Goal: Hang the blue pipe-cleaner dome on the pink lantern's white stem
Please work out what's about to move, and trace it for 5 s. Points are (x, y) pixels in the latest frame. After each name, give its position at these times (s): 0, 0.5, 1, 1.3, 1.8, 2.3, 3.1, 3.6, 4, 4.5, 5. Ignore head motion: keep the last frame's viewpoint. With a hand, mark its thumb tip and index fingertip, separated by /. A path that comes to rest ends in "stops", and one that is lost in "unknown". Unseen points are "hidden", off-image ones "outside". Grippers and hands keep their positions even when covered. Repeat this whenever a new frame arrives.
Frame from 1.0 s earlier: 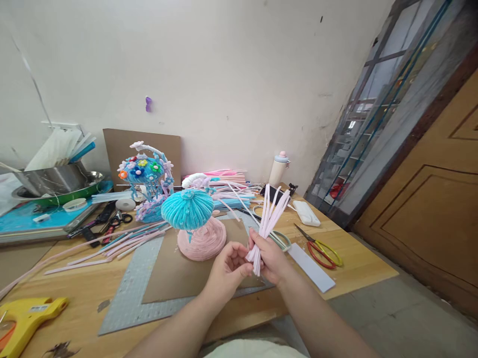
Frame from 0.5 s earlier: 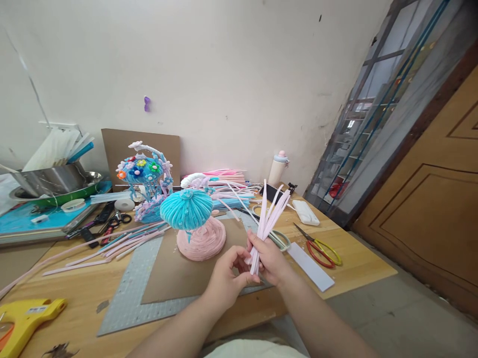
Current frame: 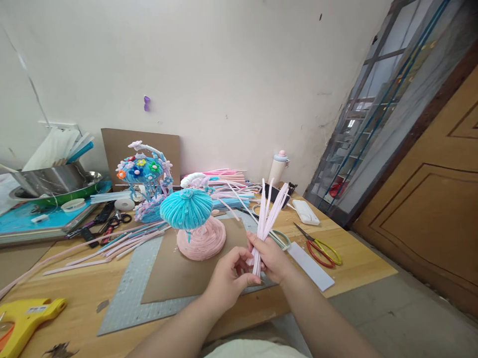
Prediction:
bunch of pale pink pipe cleaners: (264, 227) (263, 226) (265, 225) (267, 224) (265, 227) (269, 225) (271, 226) (276, 224) stops
left hand: (265, 281)/(253, 264) (263, 278)/(251, 264) (248, 252)/(244, 258) (252, 257)/(252, 270) (250, 256)/(251, 269) (244, 253)/(243, 253) (241, 257)/(242, 265) (247, 261)/(249, 257) (246, 265)/(250, 263) (242, 258)/(244, 260) (245, 256)/(247, 253)
right hand: (248, 231)/(250, 249) (247, 234)/(250, 251) (246, 235)/(248, 252) (244, 236)/(247, 251) (249, 231)/(251, 248) (252, 228)/(255, 243) (253, 228)/(256, 242) (253, 228)/(256, 239) (252, 229)/(256, 240) (251, 230)/(253, 243) (248, 232)/(251, 243)

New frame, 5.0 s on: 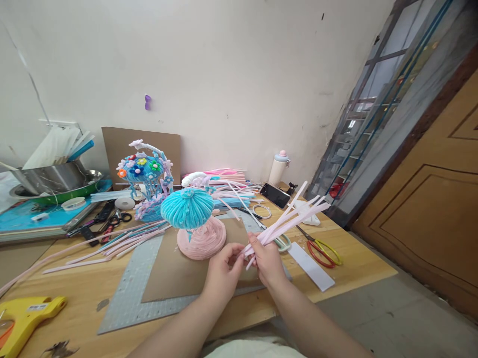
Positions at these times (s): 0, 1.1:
bunch of pale pink pipe cleaners: (277, 227) (265, 239)
left hand: (246, 256)/(248, 253) (236, 259)/(232, 263)
right hand: (249, 232)/(252, 243) (234, 256)/(234, 255)

